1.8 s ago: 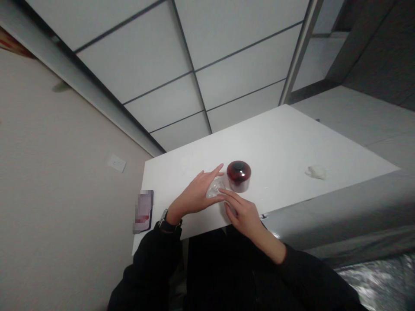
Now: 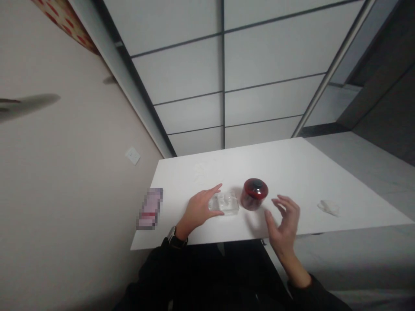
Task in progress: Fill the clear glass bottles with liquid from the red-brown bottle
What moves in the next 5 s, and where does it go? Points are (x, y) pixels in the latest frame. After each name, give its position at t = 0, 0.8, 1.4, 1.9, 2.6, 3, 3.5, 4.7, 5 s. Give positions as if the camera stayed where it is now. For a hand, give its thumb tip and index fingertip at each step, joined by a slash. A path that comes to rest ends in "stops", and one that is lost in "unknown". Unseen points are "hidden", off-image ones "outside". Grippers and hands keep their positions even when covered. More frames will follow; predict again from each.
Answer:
red-brown bottle: (254, 194) (245, 196) stops
clear square glass bottle: (214, 205) (202, 203) stops
white pump dispenser top: (213, 201) (203, 198) (204, 201) (202, 200) stops
left hand: (223, 215)/(221, 186) (209, 212)/(207, 195) (210, 212)/(207, 196) (208, 211)/(205, 195) (209, 212)/(200, 201) (210, 214)/(202, 196) (209, 213)/(202, 198) (208, 212)/(201, 198) (207, 211)/(200, 189)
right hand: (265, 210)/(274, 197) (236, 208)/(244, 190) (236, 207)/(244, 192) (236, 208)/(243, 195) (236, 208)/(243, 195) stops

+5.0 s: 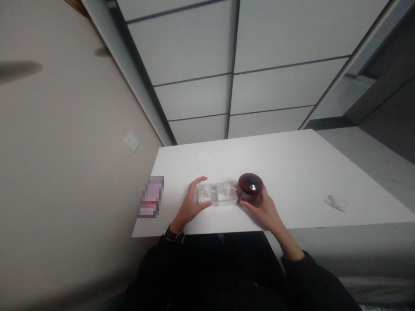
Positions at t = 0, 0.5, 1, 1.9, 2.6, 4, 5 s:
white pump dispenser top: (204, 191) (196, 162) (201, 157) stops
white pump dispenser top: (225, 189) (225, 189) (225, 189) (224, 188) (222, 188) (224, 178) (226, 176)
left hand: (211, 203)/(204, 180) (202, 165)/(199, 155) (207, 155)/(205, 150) (228, 203)/(224, 188) (227, 203)/(223, 183) (228, 186)/(228, 172) (230, 181)/(228, 171)

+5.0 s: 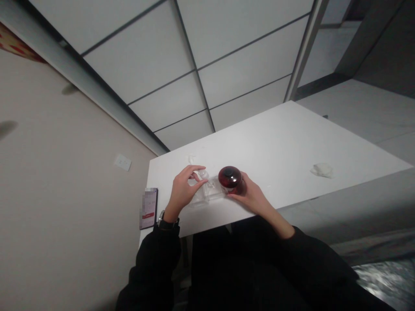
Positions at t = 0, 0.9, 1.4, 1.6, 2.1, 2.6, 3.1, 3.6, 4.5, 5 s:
red-brown bottle: (231, 181) (230, 182) (231, 181) (230, 181) (232, 180) (229, 182) (225, 178) (235, 182) (234, 203) (229, 199)
clear square glass bottle: (198, 195) (198, 195) (198, 195) (198, 195) (198, 195) (198, 195) (198, 195) (198, 195) (198, 206) (194, 209)
white pump dispenser top: (202, 175) (197, 156) (200, 158) stops
small black bottle cap: (229, 174) (229, 174) (228, 172) (227, 172) (229, 172) (226, 150) (229, 150) (230, 154) stops
left hand: (208, 179)/(205, 170) (201, 154)/(200, 150) (225, 175)/(236, 168) (233, 174)/(237, 170) (229, 176)/(236, 170) (225, 155)/(229, 150) (230, 152)/(233, 151) (192, 183)/(189, 172) (206, 214)/(191, 198) (201, 221)/(187, 194)
right hand: (227, 194)/(231, 171) (227, 194)/(229, 172) (227, 193)/(229, 171) (227, 193)/(229, 172) (228, 193)/(230, 171) (228, 194)/(229, 172) (224, 193)/(230, 168) (231, 193)/(234, 173) (226, 217)/(230, 194) (223, 215)/(232, 189)

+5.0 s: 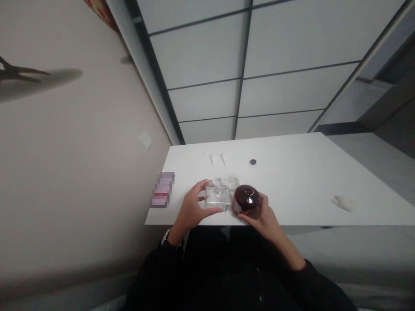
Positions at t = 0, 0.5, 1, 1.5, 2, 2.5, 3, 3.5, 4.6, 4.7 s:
clear square glass bottle: (217, 198) (229, 190) (231, 189) (232, 186) (233, 186) (233, 185) (234, 185) (233, 183) stops
left hand: (222, 210)/(211, 183) (232, 204)/(230, 170) (234, 203)/(236, 172) (236, 202)/(241, 176) (236, 202)/(243, 176) (237, 200)/(244, 177) (238, 201)/(245, 177) (237, 200)/(242, 174) stops

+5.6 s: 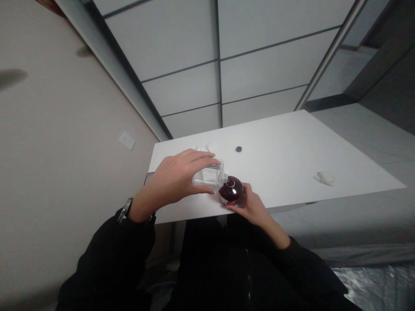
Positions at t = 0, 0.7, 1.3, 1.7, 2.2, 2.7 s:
clear square glass bottle: (209, 175) (212, 175) (216, 175) (217, 175) (223, 176) (230, 181)
left hand: (216, 191)/(218, 165) (215, 189)/(221, 166) (217, 188)/(224, 167) (219, 187)/(227, 168) (222, 187)/(233, 170) (226, 187)/(235, 177)

